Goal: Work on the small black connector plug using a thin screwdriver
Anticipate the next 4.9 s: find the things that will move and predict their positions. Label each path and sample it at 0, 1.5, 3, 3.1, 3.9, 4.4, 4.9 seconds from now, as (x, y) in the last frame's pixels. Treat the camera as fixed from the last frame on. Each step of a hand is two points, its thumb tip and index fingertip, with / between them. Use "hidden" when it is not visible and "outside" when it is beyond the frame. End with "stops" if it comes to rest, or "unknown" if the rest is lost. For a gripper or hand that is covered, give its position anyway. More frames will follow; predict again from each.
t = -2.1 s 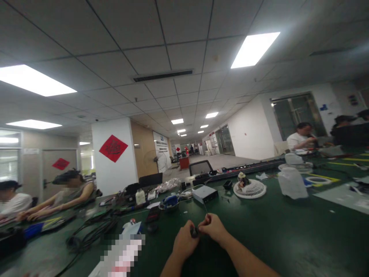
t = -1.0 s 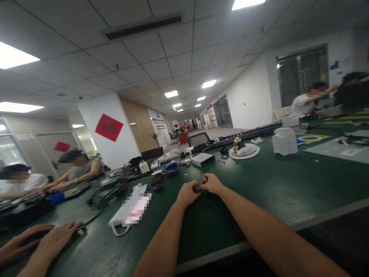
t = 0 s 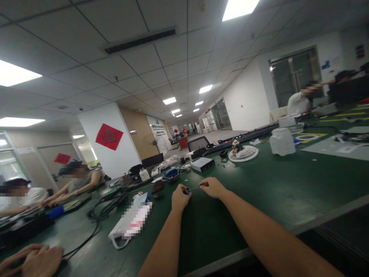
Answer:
small black connector plug: (187, 191) (193, 191) (196, 191) (197, 191) (198, 189) (197, 190) (188, 189)
thin screwdriver: (199, 187) (202, 187) (201, 178) (200, 177) (201, 176) (202, 183) (200, 183)
left hand: (189, 190)/(186, 188) (196, 190)/(195, 188) (200, 192)/(198, 187) (201, 192)/(200, 188) (203, 191)/(201, 187) (203, 191)/(201, 189) (192, 189)/(190, 187)

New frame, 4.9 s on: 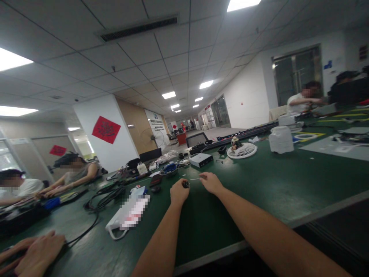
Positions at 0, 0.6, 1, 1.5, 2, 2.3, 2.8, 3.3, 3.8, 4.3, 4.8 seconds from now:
small black connector plug: (186, 184) (185, 184) (188, 183) (189, 184) (190, 185) (190, 185) stops

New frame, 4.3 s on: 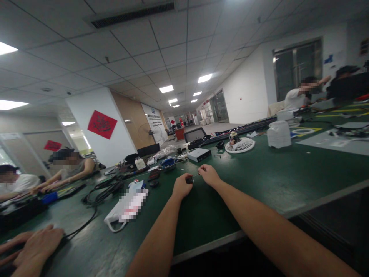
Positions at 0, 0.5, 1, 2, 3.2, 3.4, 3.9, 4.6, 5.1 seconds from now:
right hand: (197, 169)/(198, 169) (197, 166)/(197, 168) (197, 167)/(197, 167) (197, 174)/(199, 172) (195, 173)/(195, 172) stops

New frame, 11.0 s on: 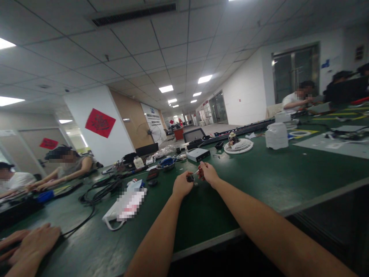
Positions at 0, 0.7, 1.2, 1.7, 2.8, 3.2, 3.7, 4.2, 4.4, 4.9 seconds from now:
right hand: (197, 164)/(197, 167) (196, 165)/(195, 167) (195, 167)/(195, 167) (193, 177)/(194, 176) (196, 170)/(196, 169) (195, 172)/(197, 170) (194, 173)/(196, 172) (197, 166)/(198, 167) (196, 167)/(197, 168) (193, 170)/(193, 172)

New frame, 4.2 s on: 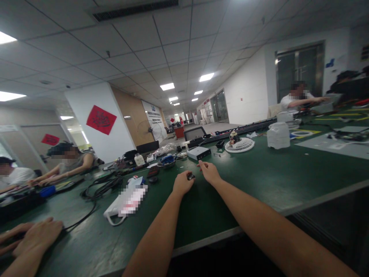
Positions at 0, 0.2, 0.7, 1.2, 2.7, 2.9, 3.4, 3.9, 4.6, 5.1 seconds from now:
thin screwdriver: (198, 168) (197, 171) (196, 173) (195, 174) (196, 172) (195, 172) (196, 171) (205, 172) stops
right hand: (198, 164)/(199, 165) (197, 165)/(198, 167) (194, 168)/(194, 170) (192, 170)/(192, 173) (194, 167)/(194, 170) (193, 168)/(193, 171) (194, 167)/(195, 167) (202, 171)/(204, 169) (203, 168)/(205, 166) (200, 168)/(200, 167)

